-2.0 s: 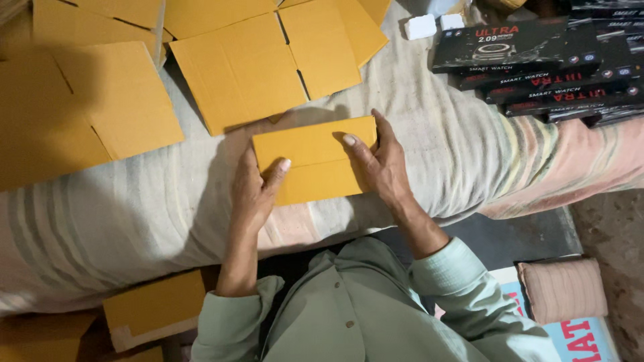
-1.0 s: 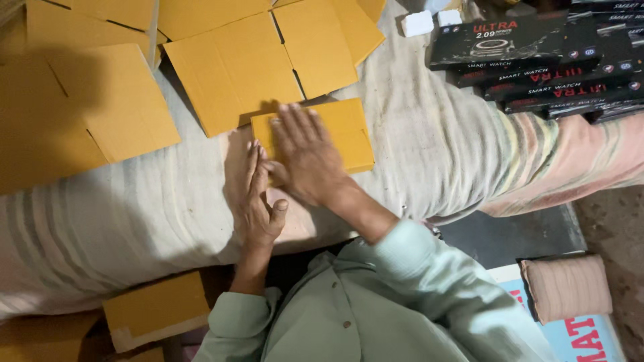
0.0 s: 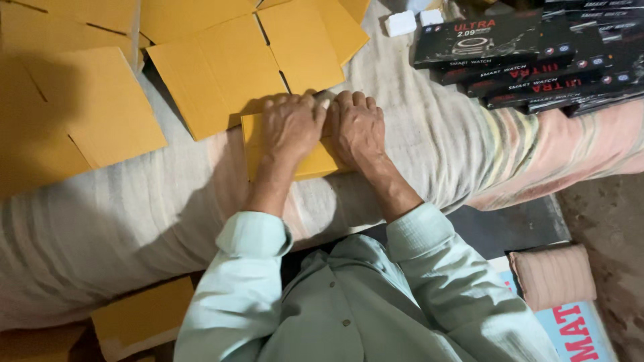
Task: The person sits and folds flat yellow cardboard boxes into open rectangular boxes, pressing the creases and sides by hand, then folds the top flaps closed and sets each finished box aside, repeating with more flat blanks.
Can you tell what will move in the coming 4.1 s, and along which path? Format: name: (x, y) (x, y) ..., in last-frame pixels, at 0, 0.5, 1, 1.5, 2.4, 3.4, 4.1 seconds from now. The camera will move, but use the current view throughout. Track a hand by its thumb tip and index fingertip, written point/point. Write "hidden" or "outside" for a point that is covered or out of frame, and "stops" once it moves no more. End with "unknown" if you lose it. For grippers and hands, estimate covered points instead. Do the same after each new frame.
yellow cardboard box: (302, 142) (302, 147) (299, 150) (297, 150) (295, 150) (300, 155) (298, 149)
left hand: (323, 100)/(310, 105) (311, 117)/(280, 116) (286, 142)/(263, 117) (284, 150)/(233, 127) (276, 137)/(237, 122) (295, 125)/(271, 126) (275, 170)/(259, 141)
right hand: (332, 106)/(341, 104) (321, 115)/(336, 105) (299, 140)/(319, 100) (311, 139)/(337, 100) (314, 131)/(334, 102) (308, 118)/(321, 118) (327, 154)/(333, 113)

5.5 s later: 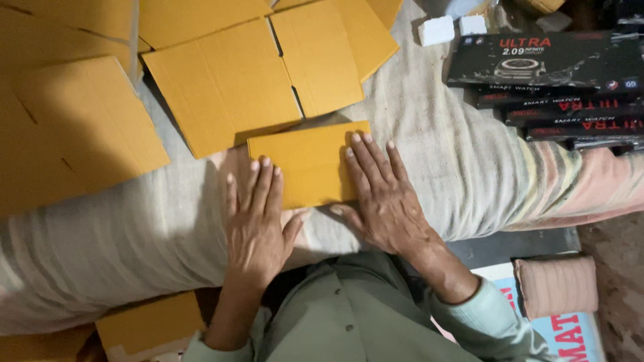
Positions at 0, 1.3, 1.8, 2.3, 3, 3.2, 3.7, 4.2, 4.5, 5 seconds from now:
yellow cardboard box: (311, 166) (313, 167) (317, 178) hidden hidden hidden hidden hidden hidden hidden
yellow cardboard box: (256, 77) (256, 77) (256, 77) (260, 74) (335, 147) (323, 164) (320, 181) (308, 146) (303, 145) (311, 150)
left hand: (304, 208)/(275, 165) (282, 149)/(252, 135) (235, 180)/(246, 168) (221, 162)/(199, 148) (250, 178)/(252, 170) (244, 201)/(235, 179) (174, 204)/(219, 203) (173, 179)/(226, 112) (181, 158)/(218, 110) (258, 144)/(238, 101)
right hand: (332, 207)/(350, 150) (344, 143)/(351, 121) (358, 172)/(381, 134) unknown

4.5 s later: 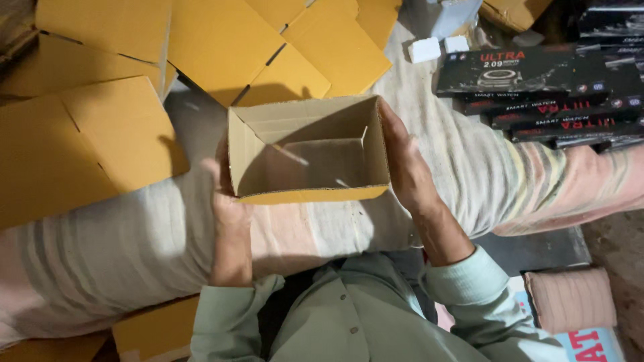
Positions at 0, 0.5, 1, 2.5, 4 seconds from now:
yellow cardboard box: (309, 151) (316, 156) (316, 165) (313, 155) (312, 151)
left hand: (203, 161)/(234, 122) (269, 150)/(252, 113) (206, 215)/(250, 137) (248, 154)/(251, 125) (299, 122)/(289, 121)
right hand: (403, 143)/(378, 102) (377, 127)/(372, 99) (426, 169)/(363, 117) (301, 151)/(321, 100) (306, 129)/(311, 107)

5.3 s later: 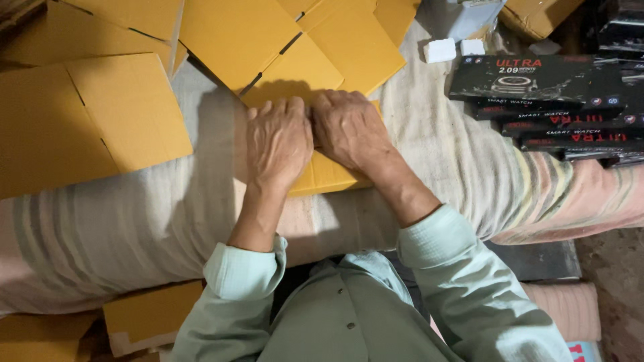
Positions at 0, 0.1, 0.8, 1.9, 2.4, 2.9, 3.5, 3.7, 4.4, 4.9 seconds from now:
left hand: (302, 112)/(294, 116) (300, 108)/(289, 116) (299, 108)/(290, 115) (300, 198)/(279, 130) (313, 190)/(290, 127) (312, 193)/(285, 131) (288, 131)/(265, 104) (305, 115)/(279, 107) (298, 104)/(288, 112) (302, 100)/(285, 116)
right hand: (314, 122)/(321, 106) (320, 112)/(331, 105) (316, 117)/(326, 116) (346, 156)/(339, 112) (349, 157)/(343, 112) (350, 167)/(348, 116) (371, 134)/(382, 102) (359, 139)/(385, 100) (343, 107)/(353, 112) (324, 122)/(338, 104)

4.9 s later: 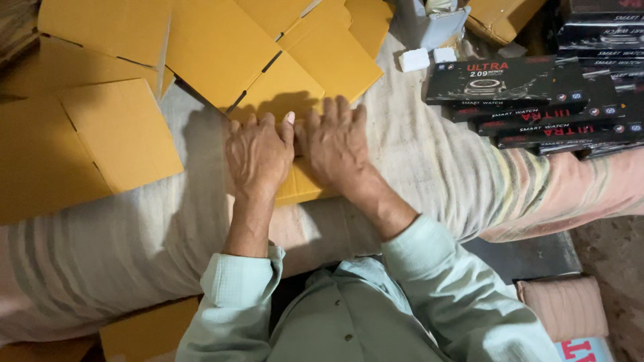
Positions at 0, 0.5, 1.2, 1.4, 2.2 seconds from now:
left hand: (284, 115)/(269, 131) (285, 122)/(280, 126) (298, 160)/(280, 130) (276, 162)/(268, 141) (282, 153)/(264, 138)
right hand: (307, 135)/(319, 117) (304, 126)/(312, 121) (300, 154)/(298, 131) (293, 181)/(291, 143) (320, 150)/(339, 112)

